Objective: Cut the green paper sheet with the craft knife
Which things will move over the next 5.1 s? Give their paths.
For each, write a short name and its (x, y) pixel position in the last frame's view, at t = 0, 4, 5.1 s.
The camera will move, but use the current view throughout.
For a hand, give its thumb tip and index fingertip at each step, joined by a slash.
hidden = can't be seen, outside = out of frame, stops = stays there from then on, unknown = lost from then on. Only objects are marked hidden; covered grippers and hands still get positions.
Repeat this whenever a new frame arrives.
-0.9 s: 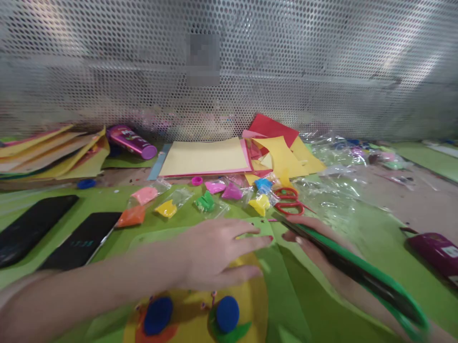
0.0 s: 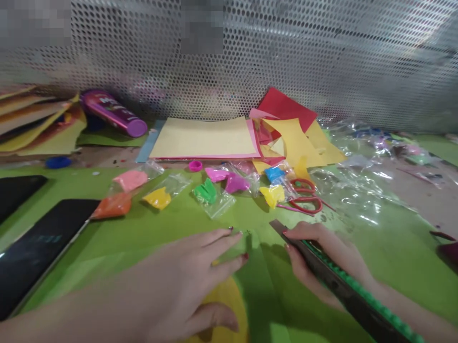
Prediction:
left hand: (240, 327)/(243, 262) (198, 319)/(225, 258) outside/(221, 262)

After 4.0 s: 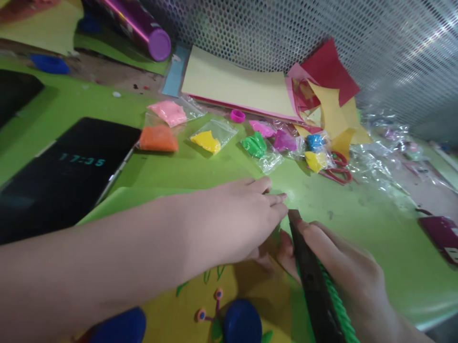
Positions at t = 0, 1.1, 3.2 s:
green and black craft knife: (318, 291) (392, 274) (328, 256)
left hand: (264, 251)/(281, 210) (267, 267)/(276, 212) (272, 264)/(278, 218)
right hand: (286, 240)/(296, 257) (319, 218)/(328, 212) (299, 241)/(303, 224)

